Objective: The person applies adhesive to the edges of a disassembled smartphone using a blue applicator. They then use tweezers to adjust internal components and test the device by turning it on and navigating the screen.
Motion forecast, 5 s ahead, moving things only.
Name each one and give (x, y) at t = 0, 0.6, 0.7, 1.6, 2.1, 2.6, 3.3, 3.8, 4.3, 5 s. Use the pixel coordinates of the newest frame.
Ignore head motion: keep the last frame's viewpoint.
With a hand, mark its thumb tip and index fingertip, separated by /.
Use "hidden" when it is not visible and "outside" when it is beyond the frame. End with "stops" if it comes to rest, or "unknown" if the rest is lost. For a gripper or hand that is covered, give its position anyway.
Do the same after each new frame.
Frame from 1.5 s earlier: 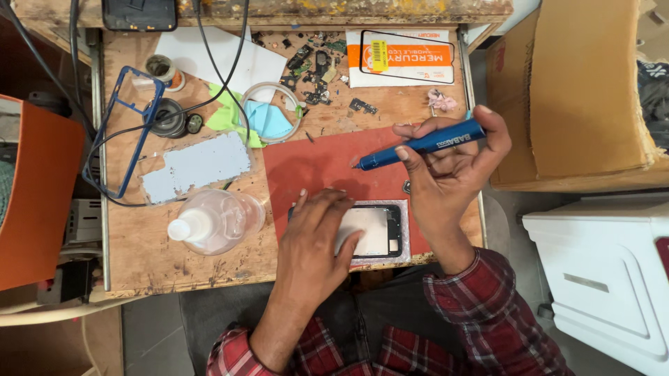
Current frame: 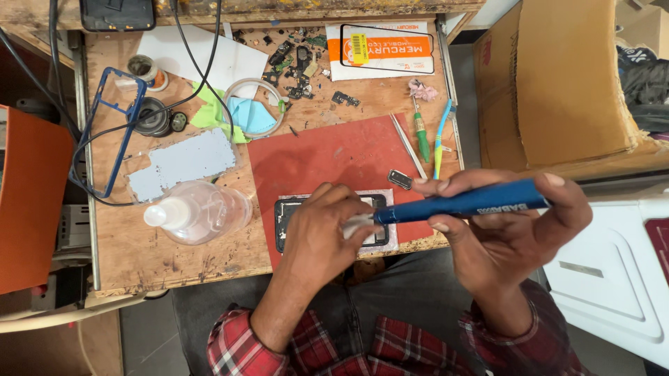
blue pen-shaped electric screwdriver: (460, 205) (453, 228) (452, 231) (445, 255) (441, 255) (444, 263) (470, 239) (441, 246) (426, 237) (415, 252)
left hand: (378, 230)/(371, 210) (363, 253)/(363, 195) (362, 252)/(362, 195) (361, 252)/(359, 196) (360, 252)/(359, 197) (360, 253)/(358, 198) (359, 254)/(359, 198) (361, 261)/(367, 218) (361, 240)/(364, 223) (367, 238)/(378, 230)
right hand: (436, 211)/(533, 186) (432, 237)/(491, 199) (432, 239)/(491, 205) (417, 264)/(470, 248) (415, 261)/(473, 253) (417, 265)/(470, 265) (452, 236)/(531, 225) (408, 248)/(409, 233) (400, 233)/(395, 223) (400, 238)/(400, 235)

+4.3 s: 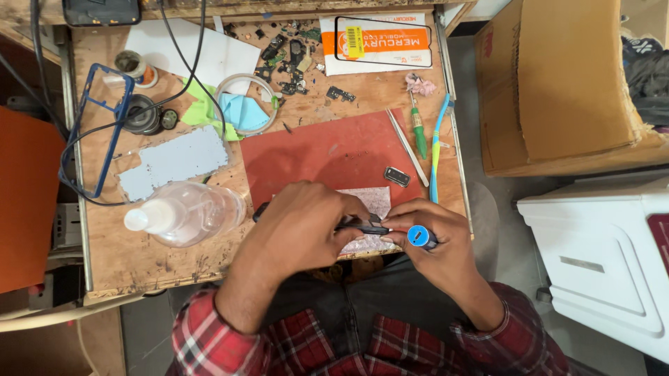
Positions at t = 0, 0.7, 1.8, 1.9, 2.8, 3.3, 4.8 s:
blue pen-shaped electric screwdriver: (421, 237) (410, 252) (453, 182) (454, 181) (407, 169) (429, 165) (394, 278)
disassembled black smartphone: (324, 221) (323, 218) (305, 222) (304, 222) (303, 221) (304, 222) (334, 234)
left hand: (354, 240)/(357, 223) (359, 238)/(371, 230) (359, 241)/(352, 242) (357, 240)/(352, 241) (357, 244)/(354, 241) (354, 247)/(354, 238) (313, 247)/(323, 229)
right hand: (395, 233)/(389, 223) (394, 237)/(394, 235) (440, 186)/(517, 127) (443, 188)/(520, 126) (396, 186)/(439, 123) (414, 180)/(476, 94) (357, 241)/(358, 228)

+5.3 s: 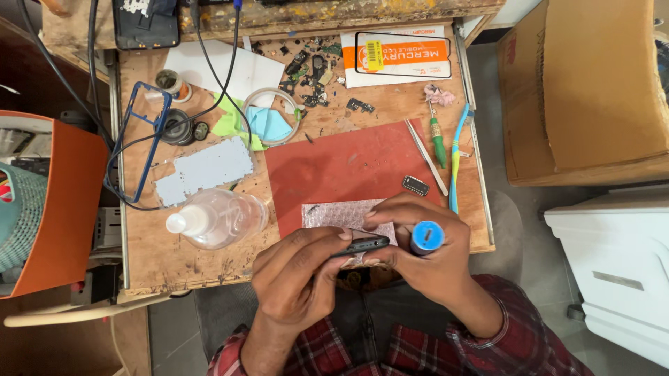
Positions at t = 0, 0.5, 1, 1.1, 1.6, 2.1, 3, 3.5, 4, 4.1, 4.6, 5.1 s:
blue pen-shaped electric screwdriver: (426, 238) (435, 246) (422, 254) (426, 253) (460, 307) (450, 210) (460, 153) (453, 139) (437, 176) (424, 191) (416, 201) (388, 221)
disassembled black smartphone: (353, 248) (344, 238) (357, 237) (361, 238) (379, 270) (375, 227) (366, 230) stops
left hand: (349, 247)/(341, 236) (307, 244)/(290, 230) (330, 241)/(328, 235) (329, 247)/(328, 238) (385, 268)/(378, 251) (351, 233)/(332, 211) (338, 275)/(340, 241) (332, 267)/(340, 238) (342, 250)/(330, 229) (346, 244)/(332, 226) (343, 246)/(333, 240) (340, 250)/(329, 243)
right hand: (367, 252)/(373, 218) (394, 236)/(398, 220) (422, 248)/(407, 224) (422, 245)/(409, 224) (426, 269)/(423, 261) (418, 225)/(416, 204) (458, 180)/(473, 123) (441, 144)/(503, 112) (427, 173)/(504, 130) (413, 190)/(483, 148) (406, 203)/(476, 156) (377, 235)/(435, 185)

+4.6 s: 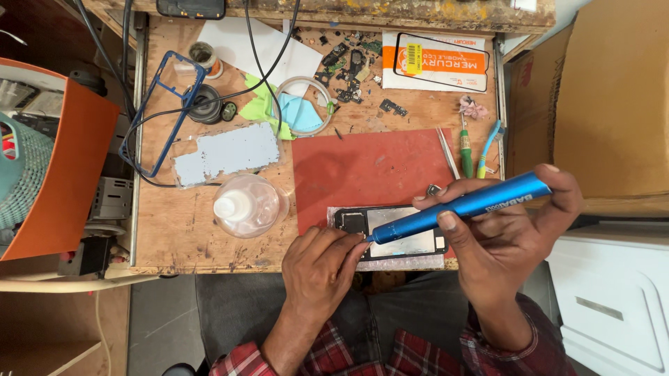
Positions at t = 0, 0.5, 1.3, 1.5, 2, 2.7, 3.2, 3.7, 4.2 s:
blue pen-shaped electric screwdriver: (460, 209) (441, 225) (398, 197) (390, 200) (385, 203) (390, 208) (393, 212) (423, 188) (401, 206)
left hand: (366, 245)/(357, 238) (362, 249)/(352, 241) (361, 272)/(334, 207) (359, 269)/(334, 207) (358, 270)/(333, 207) (343, 233)/(337, 227) (350, 238)/(340, 223) (368, 277)/(338, 203) (362, 270)/(338, 204)
right hand: (447, 209)/(532, 171) (421, 239)/(504, 195) (382, 212)/(433, 170) (375, 212)/(421, 171) (368, 217)/(411, 175) (377, 225)/(425, 179) (383, 227)/(427, 185) (406, 200)/(460, 161) (385, 215)/(425, 186)

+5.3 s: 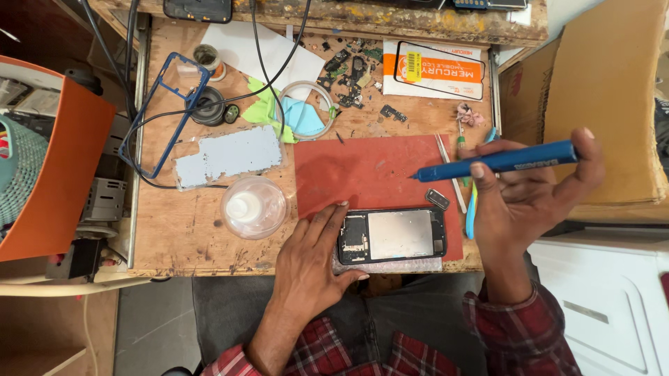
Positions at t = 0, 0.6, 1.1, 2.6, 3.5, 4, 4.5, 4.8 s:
blue pen-shaped electric screwdriver: (495, 163) (488, 175) (471, 200) (435, 237) (416, 263) (513, 177) (487, 156) (480, 153)
left hand: (364, 282)/(340, 204) (362, 243)/(355, 218) (365, 228)/(361, 220) (362, 279)/(354, 203) (359, 268)/(349, 203) (359, 276)/(350, 203) (368, 269)/(349, 200) (358, 247)/(345, 204)
right hand: (482, 165)/(566, 144) (477, 173)/(566, 150) (457, 198)/(553, 168) (416, 249)/(476, 210) (395, 272)/(445, 254) (494, 177)/(594, 163) (476, 158)/(555, 138) (471, 154)/(545, 132)

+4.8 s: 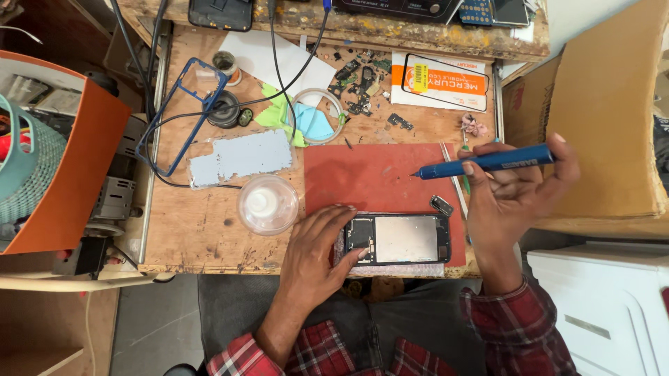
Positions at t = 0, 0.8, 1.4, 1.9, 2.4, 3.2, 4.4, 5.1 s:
blue pen-shaped electric screwdriver: (483, 164) (459, 212) (443, 216) (444, 218) (432, 218) (418, 238) (493, 175) (442, 216)
left hand: (362, 252)/(350, 211) (362, 245)/(357, 239) (356, 245)/(352, 239) (363, 277)/(349, 207) (362, 272)/(348, 206) (361, 273)/(351, 209) (358, 256)/(348, 219) (354, 251)/(349, 233)
right hand: (474, 165)/(545, 146) (447, 211)/(535, 182) (426, 219)/(507, 184) (427, 227)/(491, 191) (416, 225)/(470, 191) (398, 247)/(447, 225) (480, 174)/(558, 163) (436, 216)/(510, 180)

